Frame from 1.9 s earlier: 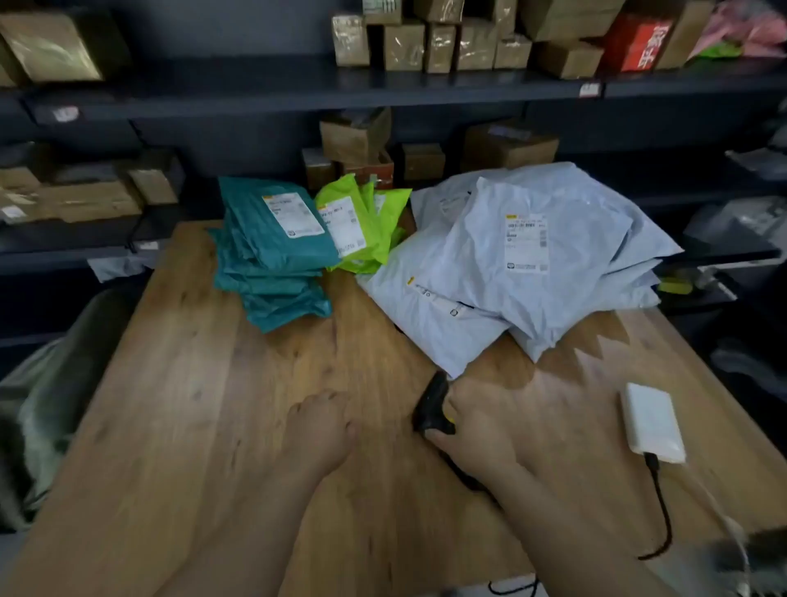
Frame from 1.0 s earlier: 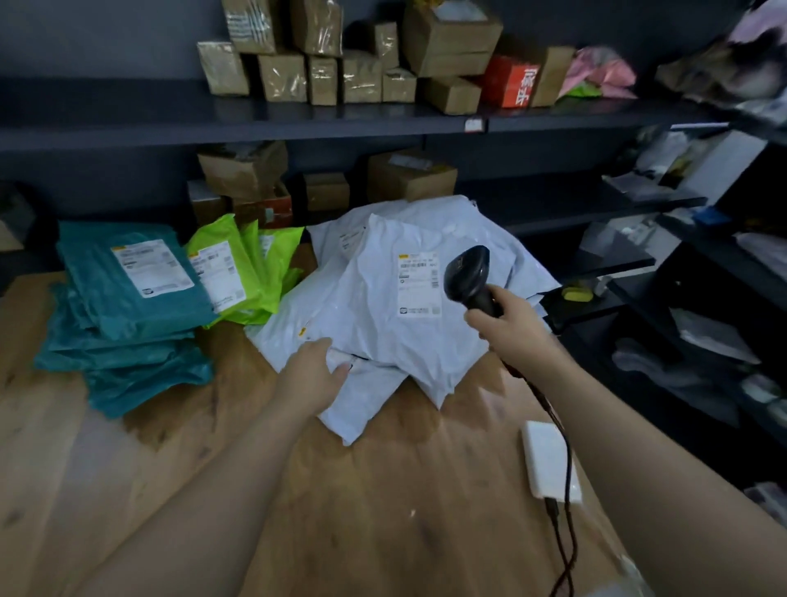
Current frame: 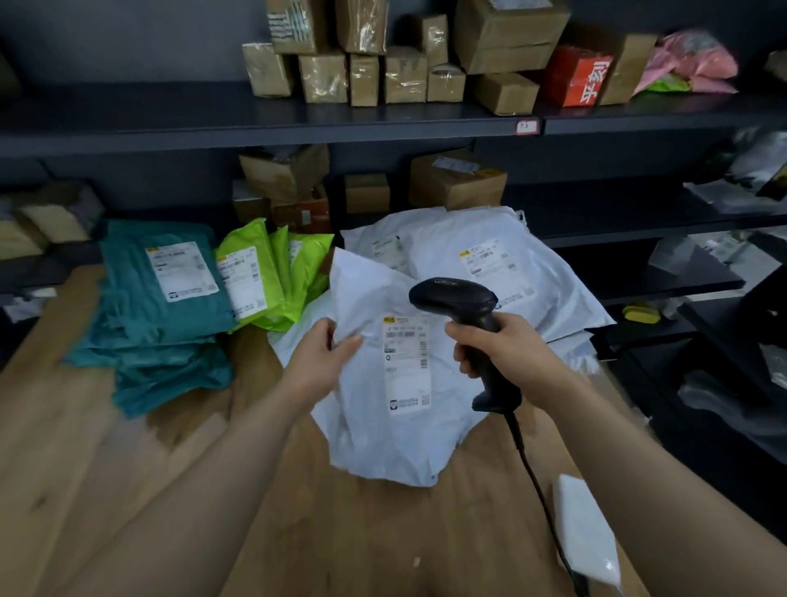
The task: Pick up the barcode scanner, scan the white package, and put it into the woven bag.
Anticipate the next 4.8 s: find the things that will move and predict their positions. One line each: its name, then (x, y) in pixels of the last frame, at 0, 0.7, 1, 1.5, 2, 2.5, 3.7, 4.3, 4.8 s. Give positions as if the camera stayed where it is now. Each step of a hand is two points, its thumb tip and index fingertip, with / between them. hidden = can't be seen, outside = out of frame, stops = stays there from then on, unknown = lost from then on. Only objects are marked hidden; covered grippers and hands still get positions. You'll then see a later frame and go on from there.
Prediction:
black barcode scanner: (473, 326) (280, 486) (271, 493) (263, 479) (128, 494) outside outside outside outside
white mailer package: (396, 375) (197, 508) (199, 505) (198, 502) outside outside outside outside outside
left hand: (364, 331)/(350, 336) (147, 486)/(155, 457) (144, 484)/(155, 458) (135, 482)/(148, 457) outside outside outside outside outside
right hand: (448, 328)/(454, 339) (252, 495)/(264, 509) (240, 506)/(253, 515) (239, 486)/(253, 510) (76, 498)/(96, 502) outside outside outside outside

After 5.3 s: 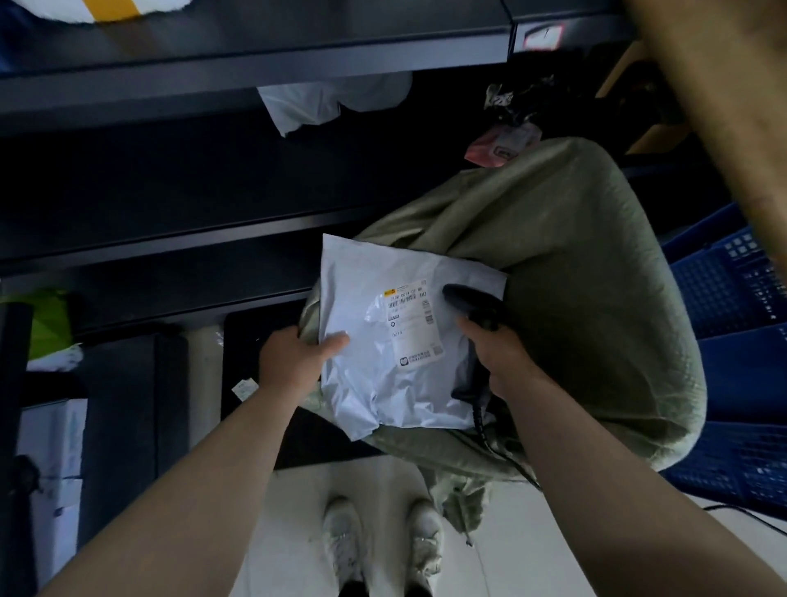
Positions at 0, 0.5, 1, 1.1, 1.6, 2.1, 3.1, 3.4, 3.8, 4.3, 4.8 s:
black barcode scanner: (480, 330) (482, 350) (482, 376) (485, 374) (760, 551) hidden hidden outside outside outside hidden
white mailer package: (403, 338) (412, 361) (429, 384) (429, 398) (429, 398) hidden hidden hidden hidden hidden hidden
green woven bag: (541, 314) (527, 317) (518, 336) (506, 340) (500, 390) (514, 355) stops
left hand: (346, 336)/(324, 350) (329, 333)/(319, 361) (317, 355)/(310, 379) (317, 363)/(308, 380) (447, 450)/(422, 421) unknown
right hand: (458, 316)/(468, 326) (458, 342)/(472, 348) (451, 371)/(464, 376) (458, 376)/(472, 377) (695, 571)/(708, 573) unknown

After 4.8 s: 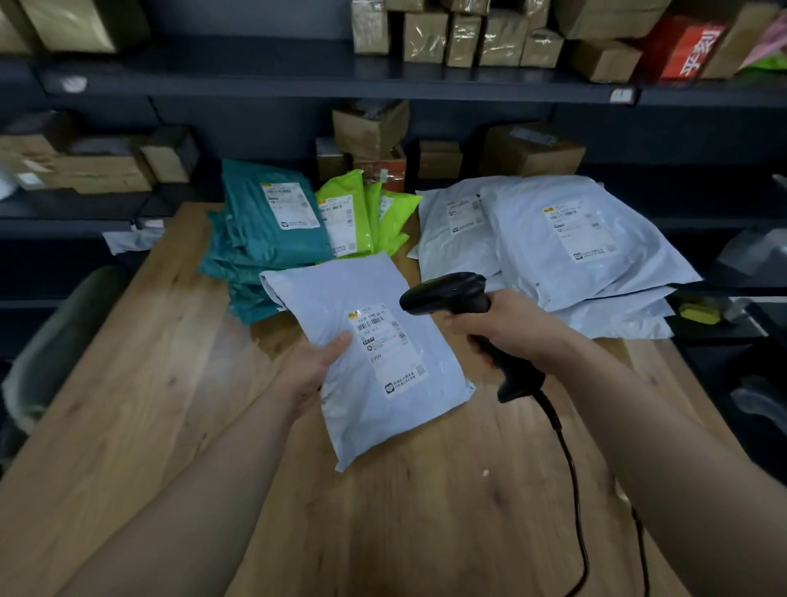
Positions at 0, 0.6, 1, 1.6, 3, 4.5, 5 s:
black barcode scanner: (472, 318) (479, 316) (396, 327) outside outside (91, 377) (96, 367)
white mailer package: (373, 354) (369, 358) (291, 369) outside outside (67, 399) (87, 374)
green woven bag: (61, 351) (61, 351) (61, 351) (61, 351) (61, 351) (61, 351) (27, 326)
left hand: (352, 336)/(354, 327) (351, 337)/(351, 325) (253, 343)/(259, 327) outside outside (35, 357)/(42, 359) outside
right hand: (446, 322)/(461, 334) (449, 311)/(459, 328) (370, 315)/(368, 334) outside outside (80, 364)/(92, 377) (90, 345)/(106, 356)

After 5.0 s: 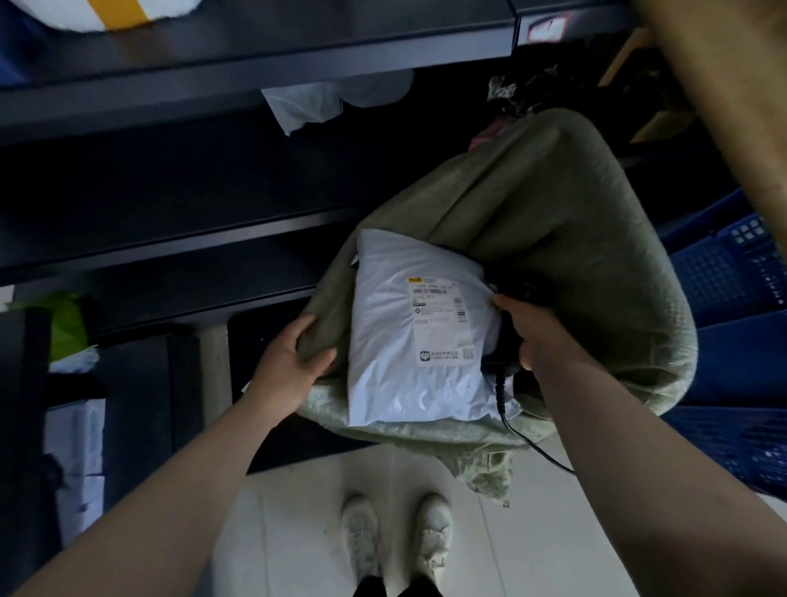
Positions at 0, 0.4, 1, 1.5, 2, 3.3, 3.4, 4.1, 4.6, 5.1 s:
black barcode scanner: (508, 326) (490, 324) (475, 312) (467, 340) (614, 465) hidden hidden hidden outside outside
white mailer package: (418, 332) (403, 349) (408, 362) (435, 412) (435, 412) hidden hidden hidden hidden hidden
green woven bag: (516, 289) (493, 285) (486, 293) (474, 319) (475, 422) hidden hidden hidden hidden hidden
left hand: (336, 352)/(317, 314) (273, 331)/(294, 300) (282, 369)/(294, 334) (309, 400)/(292, 362) (355, 458)/(345, 405) unknown
right hand: (486, 294)/(489, 305) (470, 314)/(482, 320) (458, 314)/(471, 317) (451, 352)/(461, 349) (575, 489)/(603, 494) unknown

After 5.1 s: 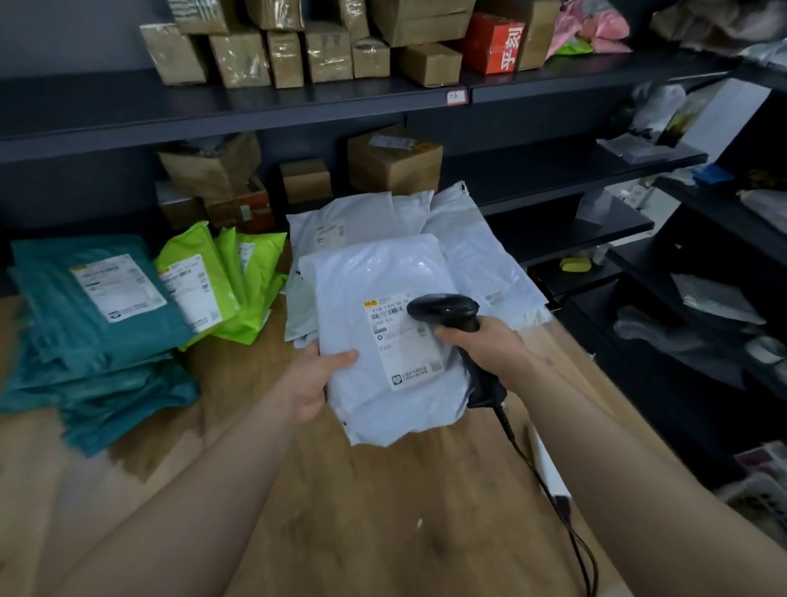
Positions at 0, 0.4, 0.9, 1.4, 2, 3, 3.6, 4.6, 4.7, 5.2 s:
black barcode scanner: (460, 330) (422, 390) (394, 382) (379, 396) (393, 416) (264, 438) outside outside outside outside
white mailer package: (391, 338) (356, 403) (299, 365) (296, 368) (294, 377) (138, 479) outside outside outside outside
left hand: (360, 356)/(357, 335) (330, 389)/(332, 381) (268, 371)/(266, 357) (261, 376)/(256, 355) (257, 379)/(256, 363) (36, 504)/(59, 478) unknown
right hand: (435, 331)/(440, 334) (398, 393)/(408, 395) (367, 385)/(387, 404) (344, 397)/(370, 420) (359, 417)/(388, 449) (215, 433)/(231, 447) outside outside outside outside

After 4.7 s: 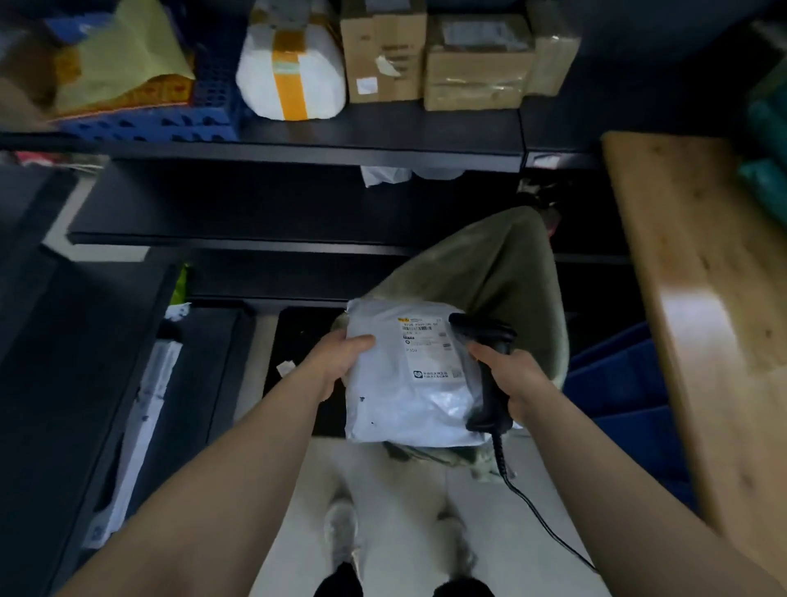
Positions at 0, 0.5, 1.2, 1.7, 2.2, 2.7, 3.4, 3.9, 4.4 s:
black barcode scanner: (489, 363) (473, 362) (476, 356) (455, 368) (469, 382) outside hidden outside outside
white mailer package: (409, 373) (417, 372) (424, 361) (411, 373) (425, 394) (425, 394) hidden hidden hidden
green woven bag: (486, 295) (486, 295) (481, 310) (461, 315) (445, 338) (443, 432) hidden hidden hidden
left hand: (374, 338)/(375, 336) (381, 326)/(378, 337) (375, 330)/(372, 327) (342, 357)/(343, 350) (345, 367)/(348, 364) (649, 467)/(632, 424) outside outside outside
right hand: (468, 345)/(477, 363) (456, 344)/(461, 357) (463, 338)/(473, 349) (441, 361)/(450, 370) (450, 381)/(454, 386) outside unknown

